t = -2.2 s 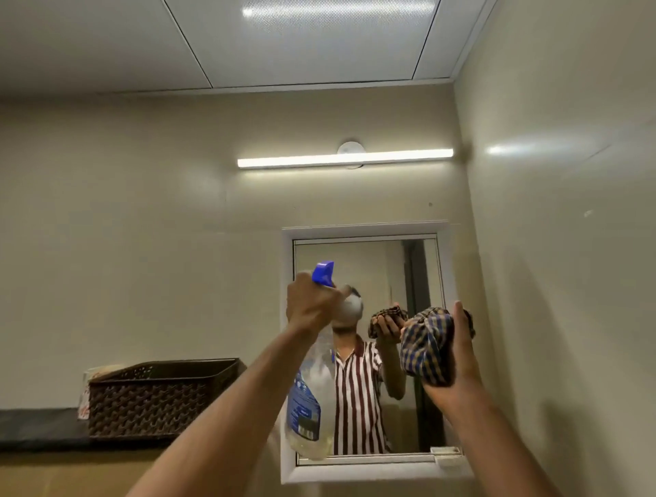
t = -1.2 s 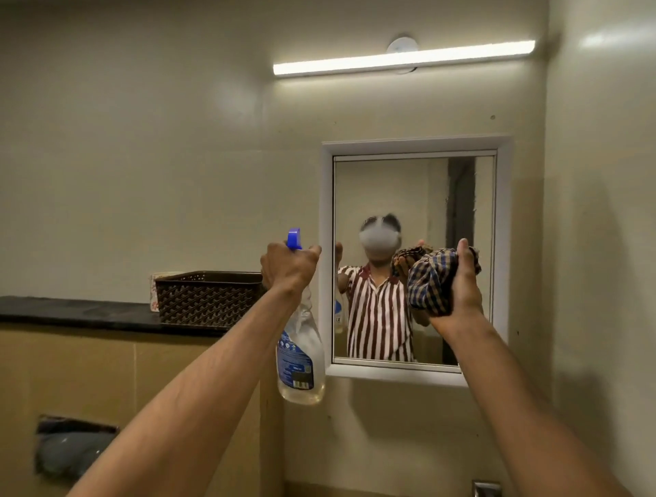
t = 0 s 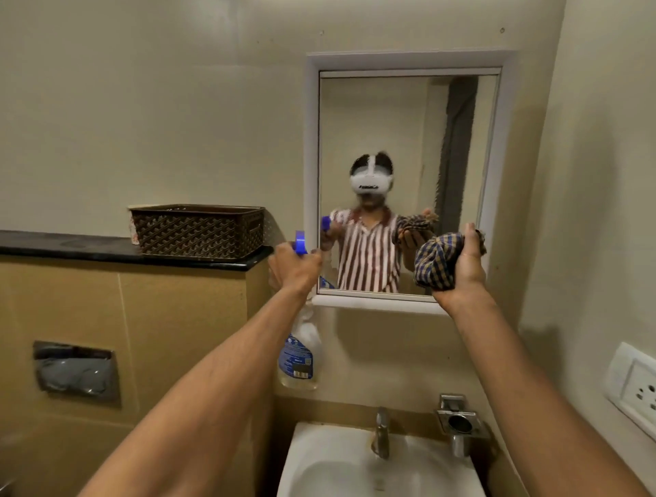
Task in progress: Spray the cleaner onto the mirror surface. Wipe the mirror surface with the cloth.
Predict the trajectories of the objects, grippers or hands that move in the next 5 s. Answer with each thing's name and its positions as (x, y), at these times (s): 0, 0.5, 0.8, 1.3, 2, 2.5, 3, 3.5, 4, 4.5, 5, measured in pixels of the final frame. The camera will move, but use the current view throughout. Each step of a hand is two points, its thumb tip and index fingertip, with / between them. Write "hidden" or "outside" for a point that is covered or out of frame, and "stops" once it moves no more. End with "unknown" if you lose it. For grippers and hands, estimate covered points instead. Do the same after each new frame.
clear spray bottle with blue nozzle: (302, 323) (336, 369) (401, 384) (329, 393) (310, 407) (320, 393) (317, 396) (317, 396) hidden hidden hidden
checkered cloth: (444, 260) (452, 283) (507, 298) (446, 313) (384, 378) (389, 387) (375, 389) (400, 286) (507, 93) (505, 35) (297, 106)
left hand: (316, 249)/(313, 259) (375, 297)/(363, 300) (448, 318)/(432, 319) (346, 314)/(337, 325) (315, 360)/(304, 366) (331, 354)/(309, 353) (331, 376)/(301, 354) (359, 258)/(348, 232) (413, 92)/(398, 63) (360, 39)/(344, 57) (297, 12)/(308, 46)
right hand: (461, 216)/(427, 245) (479, 245)/(453, 272) (533, 261)/(519, 298) (462, 277)/(428, 291) (386, 374)/(380, 366) (397, 379)/(381, 378) (407, 365)/(369, 372) (422, 261)/(413, 258) (501, 81)/(531, 69) (457, 32)/(477, 39) (287, 105)/(285, 91)

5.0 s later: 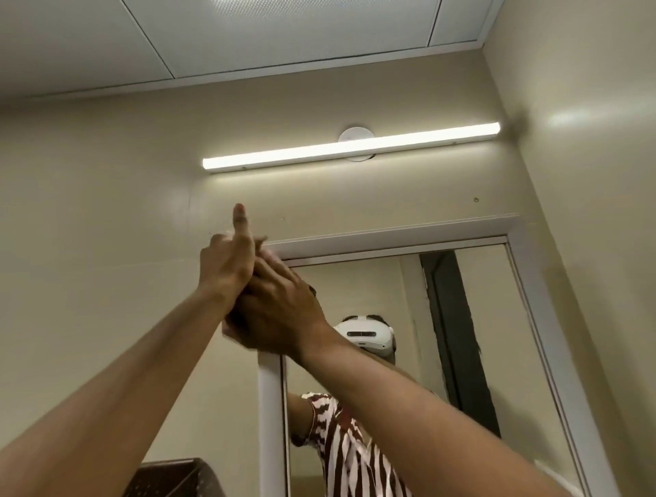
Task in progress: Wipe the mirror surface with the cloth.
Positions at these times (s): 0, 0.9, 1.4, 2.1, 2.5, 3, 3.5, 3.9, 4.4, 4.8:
checkered cloth: (246, 307) (275, 322) (514, 232) (299, 285) (248, 423) (561, 321) (440, 280) outside (491, 297) (576, 399)
left hand: (239, 205)/(260, 237) (297, 211)/(305, 224) (392, 240)/(379, 227) (306, 230)/(304, 224) (290, 258)/(276, 241) (331, 263)/(300, 248) (279, 260)/(274, 253) (239, 306)/(251, 334) (297, 316)/(275, 310) (273, 313)/(256, 306)
right hand: (230, 310)/(228, 291) (283, 324)/(276, 286) (476, 248)/(518, 220) (261, 321)/(273, 275) (248, 415)/(252, 381) (521, 332)/(561, 314) (388, 309)/(413, 285) outside/(251, 481) (474, 332)/(497, 304) (546, 375)/(587, 392)

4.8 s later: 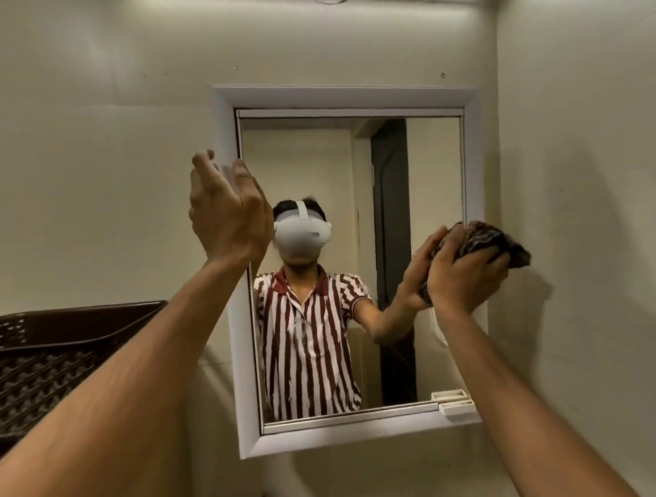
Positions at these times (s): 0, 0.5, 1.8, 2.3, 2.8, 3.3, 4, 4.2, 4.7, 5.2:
checkered cloth: (480, 246) (257, 252) (310, 251) (308, 310) (484, 314) (238, 432) (433, 322) (300, 357) (292, 449) (290, 446)
left hand: (236, 157)/(215, 153) (222, 173)/(217, 170) (247, 214)/(230, 194) (256, 274)/(231, 263) (246, 277)/(224, 268) (234, 321)/(218, 307) (255, 324)/(228, 311) (249, 325)/(227, 309) (239, 333)/(225, 308) (260, 339)/(222, 316)
right hand: (464, 227)/(487, 243) (242, 289)/(247, 264) (289, 290)/(298, 256) (322, 327)/(320, 303) (457, 314)/(480, 306) (240, 429)/(231, 406) (406, 344)/(428, 322) (269, 399)/(279, 362) (317, 461)/(303, 449) (310, 461)/(301, 448)

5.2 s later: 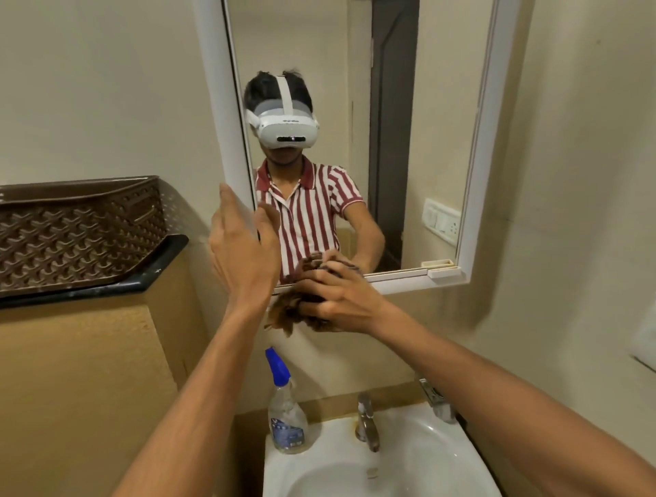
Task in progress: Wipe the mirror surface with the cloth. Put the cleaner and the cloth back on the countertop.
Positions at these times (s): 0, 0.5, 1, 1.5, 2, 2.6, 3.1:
clear spray bottle with blue nozzle: (285, 407) (285, 407) (285, 407) (285, 407) (296, 410) (121, 409) outside
checkered cloth: (295, 304) (472, 235) (360, 284) (359, 380) (345, 399) (222, 278) (18, 37)
left hand: (263, 206)/(221, 183) (288, 201)/(229, 189) (283, 209)/(233, 190) (293, 370)/(263, 364) (292, 383)/(284, 385) (132, 250)/(118, 250) outside
right hand: (313, 315)/(305, 306) (451, 246)/(471, 243) (324, 284)/(351, 273) (362, 354)/(363, 356) (346, 366)/(340, 371) (237, 225)/(235, 218) outside

